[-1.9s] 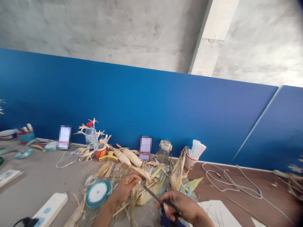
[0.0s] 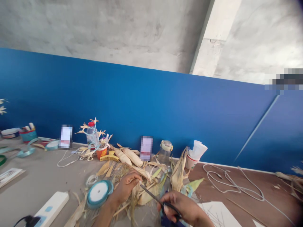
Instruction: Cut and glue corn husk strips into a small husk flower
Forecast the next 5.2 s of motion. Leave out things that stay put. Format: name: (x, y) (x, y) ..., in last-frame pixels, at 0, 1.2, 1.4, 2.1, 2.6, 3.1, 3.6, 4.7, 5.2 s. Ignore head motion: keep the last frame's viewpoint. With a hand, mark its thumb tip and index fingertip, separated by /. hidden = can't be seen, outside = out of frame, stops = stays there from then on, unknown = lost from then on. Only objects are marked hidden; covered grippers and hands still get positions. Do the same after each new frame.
black-handled scissors: (159, 202) (145, 200) stops
small corn husk strip: (141, 182) hidden hidden (144, 175) (138, 172) (135, 171) (132, 170) stops
right hand: (164, 212)/(158, 214) (151, 211)/(148, 206) (145, 189)/(141, 190) (144, 176)/(145, 179) (148, 176)/(146, 175) (150, 177)/(148, 179) (151, 178)/(150, 180) (149, 185)/(148, 189) (150, 183)/(147, 190)

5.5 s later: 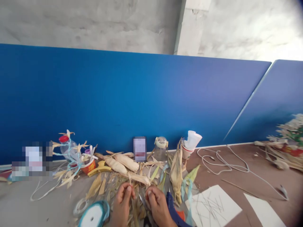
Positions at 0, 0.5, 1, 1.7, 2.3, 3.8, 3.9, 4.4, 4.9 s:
small corn husk strip: (129, 181) (131, 180) (135, 181) (141, 186) (139, 184) (136, 186) (138, 187) (148, 188) (151, 189)
right hand: (149, 190)/(148, 201) (152, 191)/(148, 192) (155, 184)/(152, 183) (161, 205)/(153, 208) outside (148, 193)/(151, 204) (150, 190)/(151, 198) (148, 192)/(151, 199) (153, 188)/(152, 195)

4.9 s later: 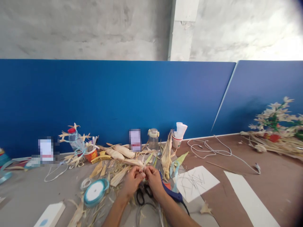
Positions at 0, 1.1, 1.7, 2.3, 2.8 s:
small corn husk strip: (143, 168) (145, 168) (144, 169) (137, 166) (135, 165)
left hand: (145, 173)/(142, 174) (143, 170)/(141, 175) (145, 171)/(143, 172) (136, 165)/(135, 171) (136, 165)/(133, 172)
right hand: (144, 167)/(144, 174) (149, 164)/(149, 170) (147, 165)/(147, 170) (146, 178)/(144, 177) (143, 197)/(142, 184)

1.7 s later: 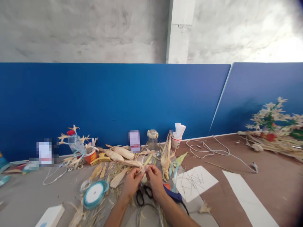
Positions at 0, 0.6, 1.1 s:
small corn husk strip: (143, 170) (136, 167) (135, 166)
left hand: (144, 172)/(143, 173) (136, 166)/(134, 172) (135, 166)/(132, 173)
right hand: (147, 166)/(146, 171) (146, 178)/(144, 178) (143, 198)/(142, 185)

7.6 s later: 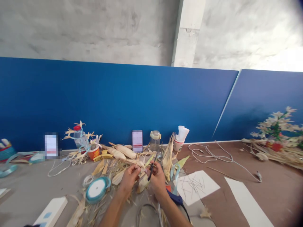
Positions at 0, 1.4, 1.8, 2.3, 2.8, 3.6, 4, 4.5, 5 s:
black-handled scissors: (152, 167) (154, 166) (152, 167) (151, 168) (141, 176) stops
small corn husk strip: (143, 169) (145, 168) (145, 168) (145, 168) (136, 166) stops
left hand: (142, 167)/(139, 172) (145, 170)/(142, 175) (145, 169)/(141, 174) (146, 172)/(143, 175) (138, 165)/(136, 168) stops
right hand: (146, 168)/(150, 162) (150, 166)/(153, 160) (147, 168)/(151, 161) (147, 168)/(150, 161) (138, 179)/(136, 173) (138, 180)/(135, 174) (138, 180)/(135, 173) (137, 180)/(134, 173) (138, 180)/(133, 175)

